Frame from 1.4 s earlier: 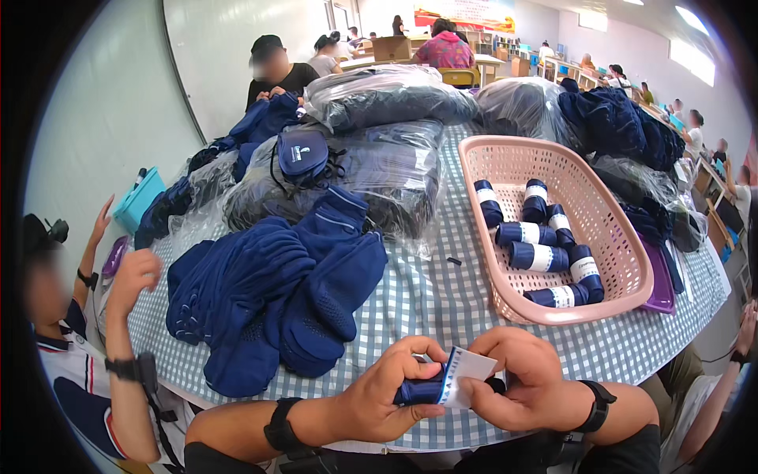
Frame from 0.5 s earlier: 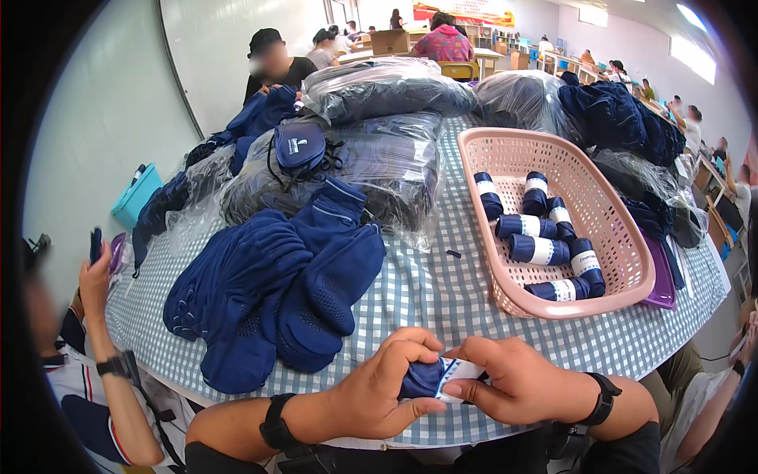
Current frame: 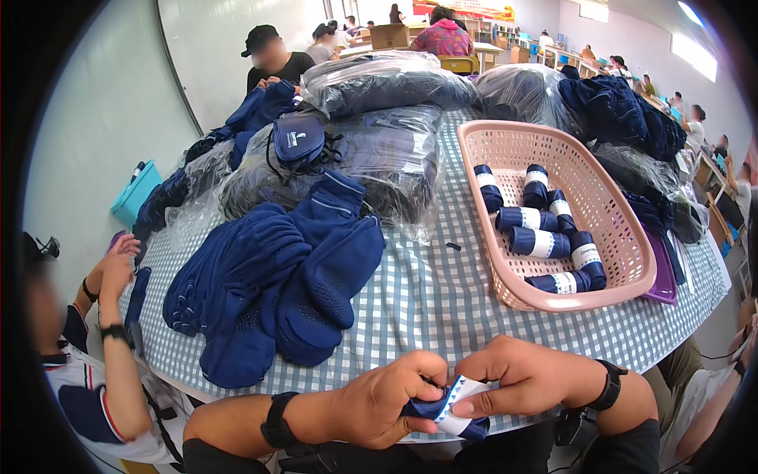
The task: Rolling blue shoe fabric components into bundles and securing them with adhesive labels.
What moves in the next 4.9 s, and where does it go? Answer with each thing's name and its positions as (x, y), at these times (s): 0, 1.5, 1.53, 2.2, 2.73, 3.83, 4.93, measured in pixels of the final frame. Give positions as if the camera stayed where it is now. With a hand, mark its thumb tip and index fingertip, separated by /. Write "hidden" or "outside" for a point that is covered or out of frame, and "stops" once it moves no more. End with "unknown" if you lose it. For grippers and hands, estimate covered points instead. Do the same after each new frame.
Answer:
rolled blue fabric bundle: (448, 414) (448, 405) (448, 403) (436, 365) (445, 378) (438, 434) (444, 403)
white adhesive label: (457, 404) (452, 398) (452, 397) (447, 363) (451, 378) (452, 431) (448, 404)
left hand: (439, 433)/(438, 390) (433, 425)/(431, 376) (433, 424)/(431, 375) (439, 387)/(440, 345) (441, 401)/(448, 365) (433, 467)/(433, 464) (439, 436)/(433, 416)
right hand: (457, 413)/(476, 402) (452, 388)/(462, 400) (452, 389)/(463, 400) (453, 388)/(460, 372) (455, 400)/(472, 384) (466, 448)/(466, 429) (448, 427)/(460, 408)

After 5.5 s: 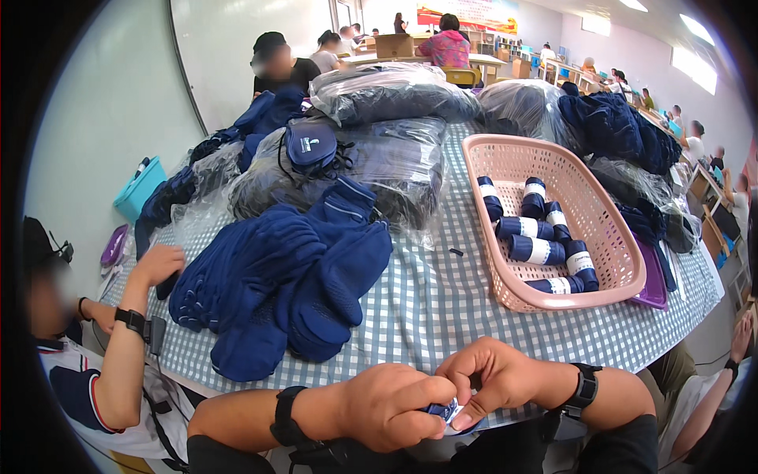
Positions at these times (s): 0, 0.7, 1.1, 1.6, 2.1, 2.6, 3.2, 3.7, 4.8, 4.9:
rolled blue fabric bundle: (443, 414) (444, 379) (437, 351) (435, 343) (439, 348) (444, 352) (445, 351) (446, 350) (440, 375) (438, 375)
white adhesive label: (454, 411) (452, 377) (443, 351) (440, 344) (445, 347) (449, 351) (449, 350) (449, 349) (449, 375) (447, 377)
left hand: (439, 427)/(443, 415) (442, 400)/(437, 358) (425, 366)/(424, 333) (418, 360)/(421, 329) (430, 366)/(427, 333) (434, 374)/(430, 341) (435, 373)/(432, 343) (434, 373)/(430, 341) (440, 395)/(445, 379) (442, 398)/(444, 379)
right hand: (452, 425)/(468, 409) (449, 393)/(468, 376) (448, 399)/(452, 382) (448, 395)/(449, 375) (450, 379)/(448, 359) (451, 375)/(455, 361) (452, 378)/(457, 366) (457, 370)/(466, 363) (460, 365)/(474, 355) (465, 357)/(479, 349)

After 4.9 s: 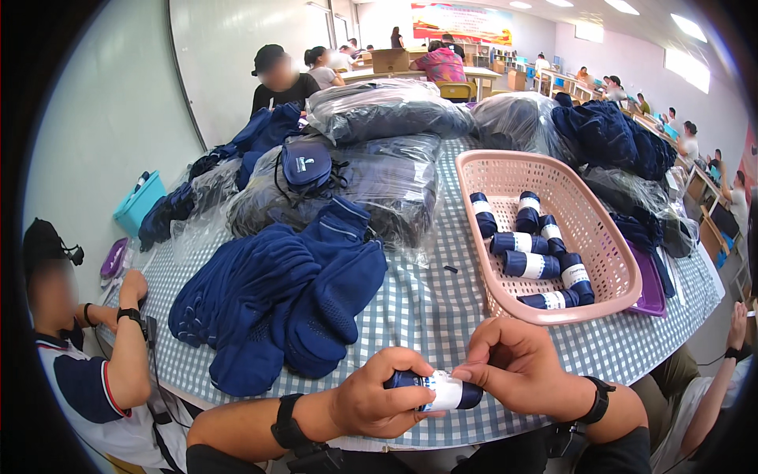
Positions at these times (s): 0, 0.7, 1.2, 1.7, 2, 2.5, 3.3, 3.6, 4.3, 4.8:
rolled blue fabric bundle: (435, 390) (404, 362) (569, 240) (568, 231) stops
white adhesive label: (444, 391) (410, 361) (583, 249) (568, 224) stops
left hand: (437, 413)/(438, 395) (417, 388)/(398, 363) (411, 404)/(389, 331) (425, 415)/(430, 354) (441, 416)/(451, 366) (449, 434)/(463, 410) (445, 430)/(427, 419) (411, 440)/(392, 426) (312, 320)/(310, 330) (150, 311)/(160, 326)
right hand: (458, 373)/(472, 365) (440, 386)/(454, 375) (596, 286)/(614, 285) (658, 267)/(663, 271) (650, 274)/(655, 266) (566, 356)/(575, 347) (336, 372)/(349, 338) (341, 368)/(346, 337) (333, 358)/(338, 348) (328, 356)/(333, 346)

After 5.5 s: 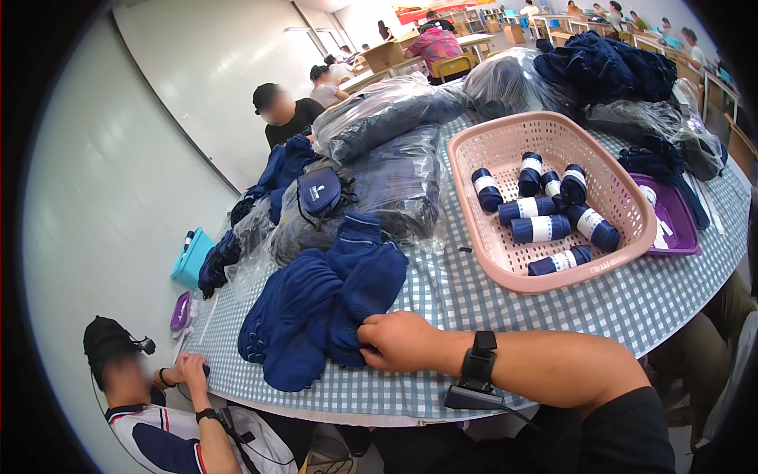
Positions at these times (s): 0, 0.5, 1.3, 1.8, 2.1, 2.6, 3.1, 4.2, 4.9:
blue knit shoe upper: (370, 288) (370, 288) (370, 288) (370, 288) (370, 288) (374, 285) (401, 299) (479, 336) (498, 336)
left hand: (344, 461)/(351, 462) (361, 430)/(366, 429) (363, 425)/(365, 423) (369, 434)/(370, 432) (376, 442)/(376, 440) (372, 470)/(372, 466) (361, 409)/(360, 390) (466, 350)/(473, 324) (465, 367)/(470, 339)
right hand: (366, 353)/(371, 344) (367, 355)/(371, 345) (372, 357)/(374, 348) (376, 359)/(379, 349) (376, 367)/(375, 347) (369, 340)/(365, 329) (379, 300)/(374, 281) (463, 288)/(449, 276) (501, 306)/(453, 310)

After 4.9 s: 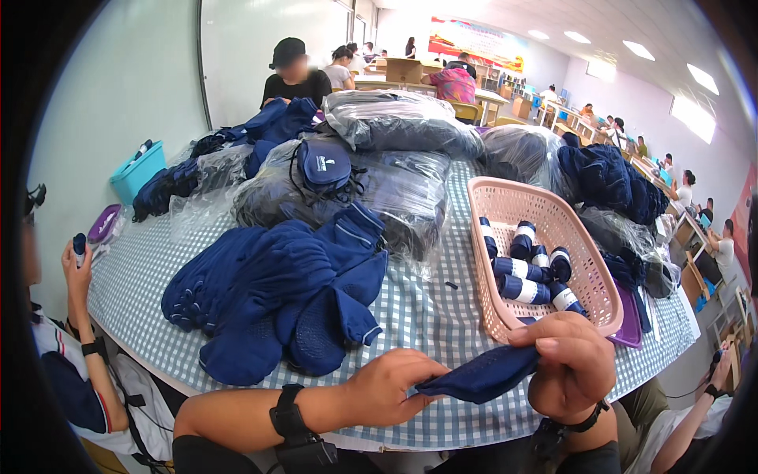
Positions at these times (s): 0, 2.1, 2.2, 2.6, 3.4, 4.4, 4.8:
blue knit shoe upper: (486, 373) (437, 366) (437, 367) (432, 370) (439, 377) (435, 376) (426, 375)
left hand: (439, 397)/(449, 372) (418, 376)/(432, 356) (418, 376)/(432, 358) (411, 358)/(421, 345) (421, 390)/(440, 360) (424, 376)/(438, 363) (410, 347)/(428, 348)
right hand: (538, 345)/(535, 339) (459, 389)/(456, 379) (458, 390)/(456, 380) (454, 402)/(459, 401) (459, 386)/(473, 383) (457, 386)/(470, 385) (454, 392)/(473, 392)

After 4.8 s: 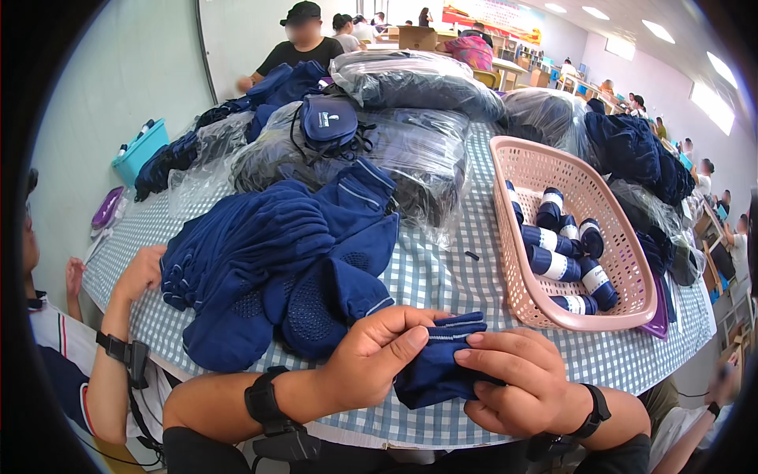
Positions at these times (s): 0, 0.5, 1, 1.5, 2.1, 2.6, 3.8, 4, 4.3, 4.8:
blue knit shoe upper: (441, 363) (445, 357) (451, 370) (452, 372) (448, 371) (446, 369) (447, 366) (449, 368) (453, 374) (441, 378)
left hand: (422, 331)/(443, 330) (433, 358)/(431, 328) (434, 371)/(431, 344) (439, 376)/(432, 343) (443, 382)/(453, 346) (443, 379)/(450, 340) (434, 368)/(435, 336) (437, 376)/(440, 345) (441, 389)/(446, 360) (451, 407)/(451, 358)
right hand: (472, 386)/(495, 388) (467, 391)/(487, 389) (471, 390)/(481, 384) (476, 396)/(474, 382) (475, 398)/(479, 381) (474, 386)/(484, 376) (475, 387)/(487, 384) (472, 391)/(477, 384) (476, 385)/(480, 369) (474, 388)/(477, 370)

